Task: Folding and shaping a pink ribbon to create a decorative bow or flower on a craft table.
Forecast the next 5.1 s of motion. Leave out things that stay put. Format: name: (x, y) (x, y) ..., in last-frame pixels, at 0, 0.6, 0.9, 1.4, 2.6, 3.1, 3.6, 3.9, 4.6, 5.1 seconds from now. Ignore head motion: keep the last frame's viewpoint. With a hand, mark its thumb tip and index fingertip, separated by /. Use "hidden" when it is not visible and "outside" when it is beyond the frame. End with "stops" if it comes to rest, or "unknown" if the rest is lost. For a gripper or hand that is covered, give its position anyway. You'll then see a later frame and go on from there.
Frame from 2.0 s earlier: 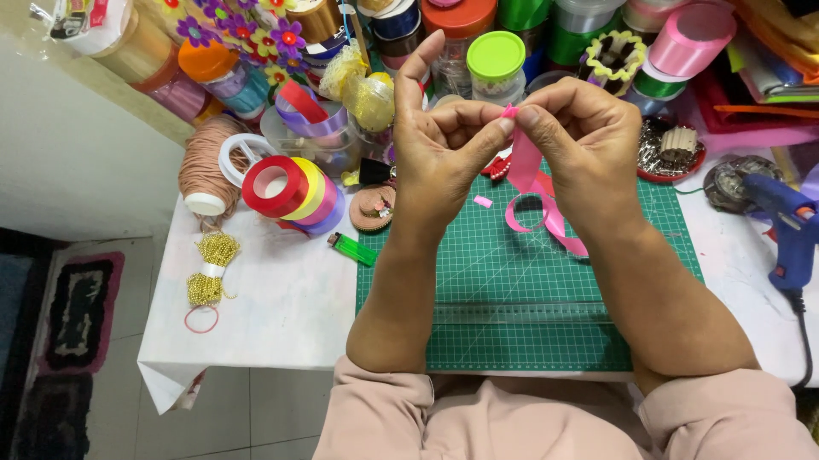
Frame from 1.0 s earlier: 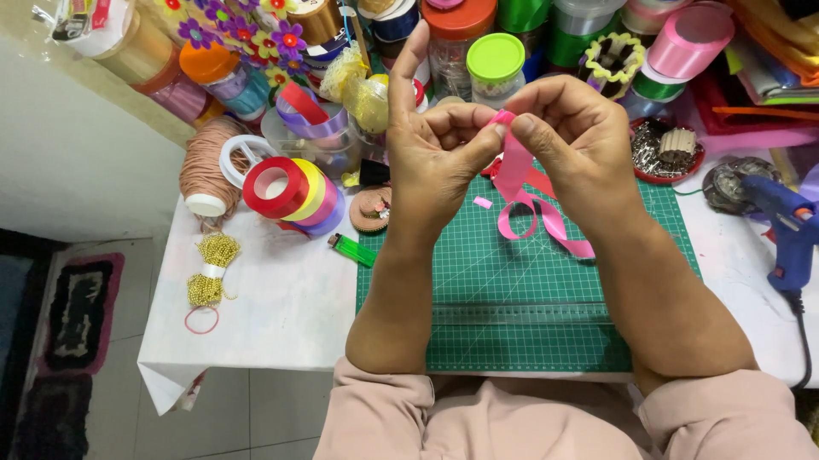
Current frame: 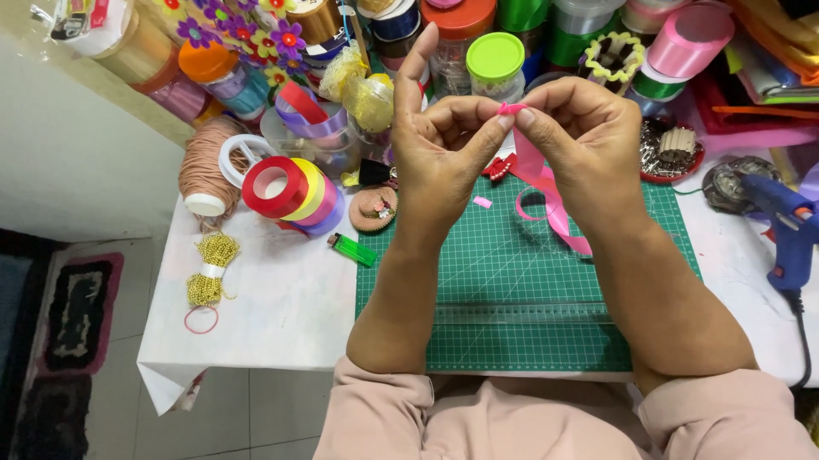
long pink satin ribbon: (529, 166) (538, 171) (541, 174) (514, 123) (511, 163) (494, 127) (538, 174) (536, 179) (533, 172) (527, 89)
left hand: (513, 119)/(430, 31) (519, 120)/(423, 28) (522, 122)/(430, 27) (509, 113)/(422, 32) (480, 102)/(391, 31) (489, 121)/(395, 29) (520, 137)/(428, 37) (527, 142)/(441, 37) (448, 96)/(333, 32) (260, 98)/(150, 93)
right hand: (516, 111)/(519, 110) (519, 107)/(523, 110) (520, 108)/(528, 108) (520, 110)/(530, 117) (488, 133)/(491, 112) (502, 122)/(493, 103) (517, 133)/(521, 116) (518, 130)/(527, 130) (509, 152)/(502, 114) (705, 73)/(689, 39)

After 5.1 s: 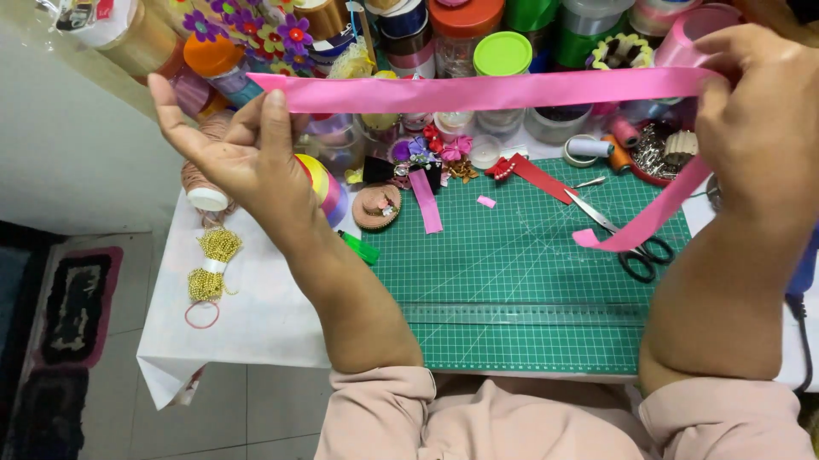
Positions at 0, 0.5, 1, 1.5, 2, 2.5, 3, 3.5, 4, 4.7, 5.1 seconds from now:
long pink satin ribbon: (537, 89) (542, 138) (597, 217) (657, 126) (662, 107) stops
left hand: (269, 94)/(157, 87) (496, 115)/(413, 37) (503, 118)/(422, 34) (519, 117)/(409, 32) (529, 119)/(422, 33) (530, 119)/(532, 109) (525, 121)/(529, 106) stops
right hand: (714, 76)/(700, 43) (458, 154)/(490, 77) (518, 135)/(563, 114) (538, 135)/(535, 128) (549, 116)/(556, 112) (548, 111)/(570, 105) (545, 112)/(561, 110) (547, 110)/(565, 108) (549, 108)/(562, 107) (537, 110)/(559, 109) (544, 106)/(563, 110)

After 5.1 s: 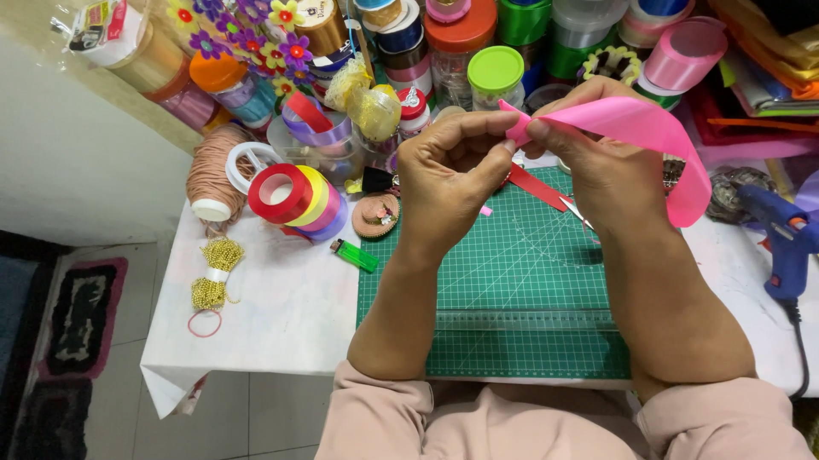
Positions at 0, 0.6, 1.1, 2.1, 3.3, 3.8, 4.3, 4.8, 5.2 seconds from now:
long pink satin ribbon: (640, 123) (639, 124) (632, 128) (623, 124) (605, 83) (614, 115) (538, 154) (535, 151) (526, 148)
left hand: (515, 139)/(515, 117) (514, 140)/(517, 117) (517, 139)/(517, 118) (517, 146)/(511, 120) (514, 154)/(514, 128) (519, 182)/(520, 149) (503, 168)/(503, 136) stops
right hand: (528, 120)/(548, 123) (528, 128)/(552, 122) (527, 116)/(553, 121) (521, 126)/(549, 132) (621, 52)/(599, 28) (816, 7)/(755, 9) (522, 184)/(520, 149) (517, 162)/(515, 159) (516, 154)/(513, 156)

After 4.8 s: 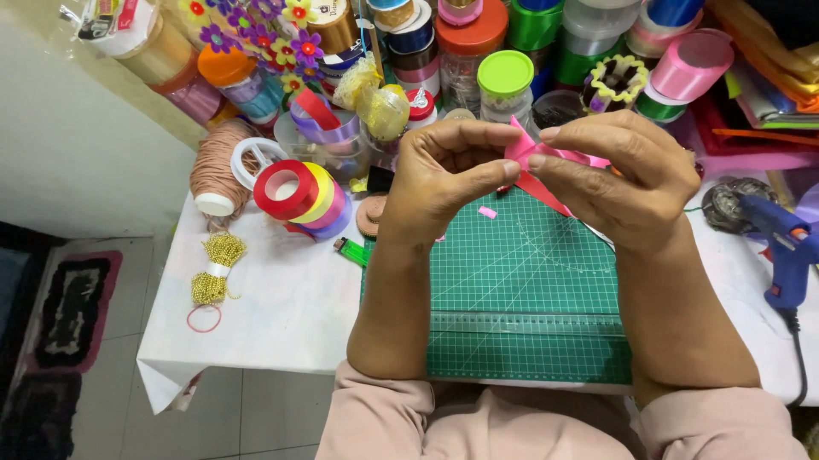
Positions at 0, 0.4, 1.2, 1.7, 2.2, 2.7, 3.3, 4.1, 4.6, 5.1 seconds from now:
long pink satin ribbon: (550, 152) (542, 149) (520, 142) (571, 192) (586, 149) (586, 147) (589, 146) (569, 183) stops
left hand: (518, 169)/(519, 135) (521, 167)/(520, 132) (515, 144)/(518, 130) (525, 147)/(525, 125) (520, 153)/(532, 134) (523, 157)/(534, 135) (527, 158)/(536, 136) (528, 150)/(527, 122) (560, 166)/(555, 165) (558, 170)/(550, 155)
right hand: (532, 163)/(530, 160) (532, 155)/(528, 156) (526, 151)/(527, 145) (535, 136)/(531, 138) (526, 140)/(538, 120) (529, 136)/(538, 118) (531, 136)/(542, 124) (549, 136)/(570, 133) (575, 145)/(590, 141) (576, 147)/(591, 146)

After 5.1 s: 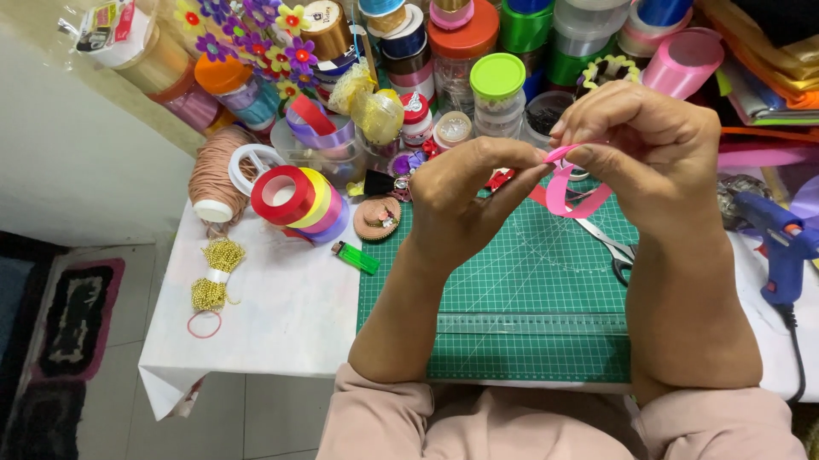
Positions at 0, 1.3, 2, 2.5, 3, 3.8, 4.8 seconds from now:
long pink satin ribbon: (559, 183) (567, 197) (558, 163) (542, 156) (550, 169) (556, 172) (549, 178)
left hand: (548, 172)/(540, 157) (539, 163)/(534, 150) (508, 126)/(512, 126) (499, 124)/(498, 119) (525, 130)/(524, 122) (525, 132)/(527, 119) (534, 141)/(530, 127)
right hand: (566, 149)/(581, 147) (536, 147)/(540, 151) (521, 133)/(533, 139) (537, 131)/(553, 113) (540, 124)/(563, 115) (534, 121)/(535, 109) (535, 123)/(541, 121)

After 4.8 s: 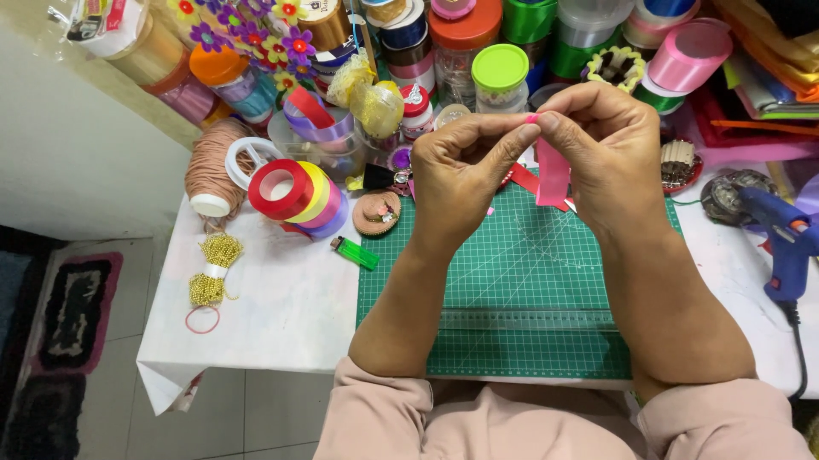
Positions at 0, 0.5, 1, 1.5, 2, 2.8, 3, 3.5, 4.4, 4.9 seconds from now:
long pink satin ribbon: (552, 172) (548, 173) (545, 176) (548, 180) (547, 178) (545, 178) (546, 181) (548, 176) (535, 167) (533, 155)
left hand: (537, 135)/(533, 120) (536, 133)/(536, 119) (532, 134)/(536, 122) (530, 136)/(534, 124) (533, 131)/(538, 122) (538, 134)/(543, 123) (533, 132)/(538, 123) (528, 126)/(538, 120) (524, 129)/(529, 136) (518, 120)/(516, 112)
right hand: (538, 115)/(544, 114) (538, 115)/(550, 120) (537, 114)/(550, 123) (538, 114)/(544, 120) (543, 112)/(551, 121) (551, 116)/(561, 128) (544, 116)/(559, 123) (543, 116)/(550, 115) (542, 113)/(547, 138) (519, 121)/(528, 118)

